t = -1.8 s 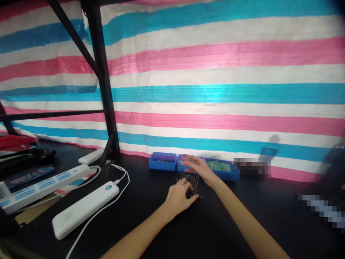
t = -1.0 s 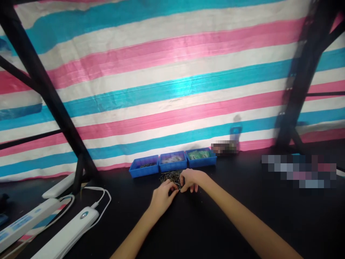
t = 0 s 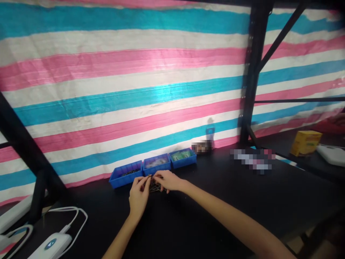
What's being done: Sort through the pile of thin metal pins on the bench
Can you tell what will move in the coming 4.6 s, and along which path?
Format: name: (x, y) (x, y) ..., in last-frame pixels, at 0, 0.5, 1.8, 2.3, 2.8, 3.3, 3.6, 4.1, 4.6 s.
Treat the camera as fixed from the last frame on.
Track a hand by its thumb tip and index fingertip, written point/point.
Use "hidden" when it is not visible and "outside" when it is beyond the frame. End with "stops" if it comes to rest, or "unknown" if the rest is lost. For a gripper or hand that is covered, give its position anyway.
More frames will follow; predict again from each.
thin metal pin: (151, 176) (163, 182) (163, 181) (163, 184) (153, 181) (131, 172) hidden hidden hidden
left hand: (150, 180)/(151, 176) (162, 185)/(165, 179) (162, 185)/(162, 183) (165, 188)/(164, 187) (153, 180)/(154, 180) (134, 174)/(132, 170) (136, 175)/(135, 169) (160, 195)/(158, 193) (158, 187)/(156, 187)
right hand: (154, 179)/(152, 180) (160, 187)/(161, 188) (164, 181)/(164, 183) (163, 183)/(163, 185) (164, 183)/(162, 180) (163, 182)/(161, 182) (163, 184)/(162, 184) (163, 195)/(161, 187) (161, 194)/(161, 189)

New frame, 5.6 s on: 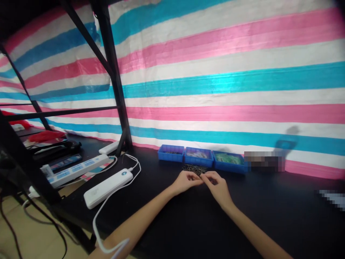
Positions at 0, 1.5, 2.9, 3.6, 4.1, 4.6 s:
left hand: (203, 182)/(201, 182) (180, 158)/(177, 150) (193, 177)/(193, 178) (198, 178)/(199, 178) (199, 175)/(199, 173) (200, 175)/(198, 176)

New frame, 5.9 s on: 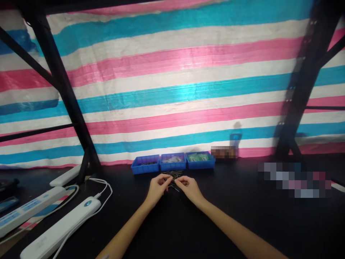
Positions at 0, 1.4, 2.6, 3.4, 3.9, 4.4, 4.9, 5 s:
thin metal pin: hidden hidden (173, 186) (173, 186) (173, 181) (173, 179) (175, 182) (175, 183)
left hand: (172, 178)/(172, 179) (172, 188)/(171, 185) (171, 188)/(172, 188) (171, 185)/(173, 186) (172, 181)/(172, 181) (172, 179)/(172, 180) (176, 185)/(174, 185) (176, 187)/(174, 187)
right hand: (176, 181)/(175, 183) (175, 191)/(174, 181) (176, 189)/(173, 188) (176, 189)/(175, 188) (177, 187)/(174, 182) (177, 183)/(175, 183) stops

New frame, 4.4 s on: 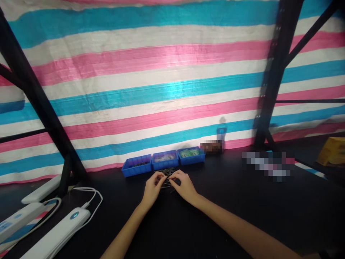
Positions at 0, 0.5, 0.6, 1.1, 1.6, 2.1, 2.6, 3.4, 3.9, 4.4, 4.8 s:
thin metal pin: (167, 177) (169, 179) (169, 180) (169, 178) (158, 171) (141, 166) hidden hidden hidden hidden hidden
thin metal pin: hidden hidden hidden hidden hidden hidden hidden hidden hidden (167, 186) (164, 179)
left hand: (166, 177)/(166, 178) (170, 182)/(168, 183) (171, 184)/(168, 184) (168, 180)/(168, 179) (159, 172)/(158, 170) (144, 169)/(140, 163) (147, 170)/(140, 161) (150, 170)/(148, 163) (168, 191)/(165, 190) (166, 188)/(166, 187) (163, 179)/(163, 181)
right hand: (171, 180)/(169, 180) (172, 178)/(169, 178) (171, 179)/(168, 179) (173, 176)/(171, 177) (170, 180)/(170, 181) (170, 180)/(170, 182) (171, 181)/(170, 182) (170, 185)/(170, 183) (169, 192)/(171, 183) (170, 187)/(170, 186) (174, 184)/(171, 183)

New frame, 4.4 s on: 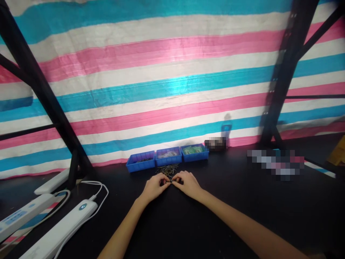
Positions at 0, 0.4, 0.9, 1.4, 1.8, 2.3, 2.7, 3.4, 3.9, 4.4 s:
thin metal pin: (171, 182) (168, 175) (165, 171) (167, 172) (169, 172) (166, 170) (169, 172) (171, 174) (171, 176) (172, 172)
left hand: (169, 183)/(169, 183) (167, 175)/(167, 176) (165, 170)/(167, 177) (168, 171)/(167, 174) (170, 172)/(167, 172) (168, 170)/(167, 178) (170, 172)/(168, 173) (171, 173)/(170, 175) stops
right hand: (174, 183)/(174, 182) (177, 180)/(174, 178) (178, 179)/(175, 180) (175, 181)/(175, 177) (173, 186)/(176, 186) (174, 183)/(173, 179) (172, 186)/(172, 184) (174, 177)/(174, 177) (173, 180)/(173, 181) (176, 174)/(174, 174)

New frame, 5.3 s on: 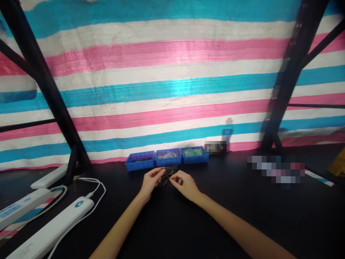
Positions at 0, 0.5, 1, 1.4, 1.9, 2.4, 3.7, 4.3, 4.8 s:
thin metal pin: (164, 169) (144, 161) hidden hidden hidden hidden hidden hidden hidden
thin metal pin: hidden hidden hidden (168, 182) (169, 179) (170, 177) (141, 162) hidden hidden
left hand: (165, 170)/(165, 169) (146, 164)/(143, 157) (153, 167)/(153, 164) (166, 183)/(165, 185) (169, 179)/(168, 180) (169, 177)/(169, 177) (142, 163)/(141, 160) (163, 178)/(162, 178) (166, 182)/(168, 178)

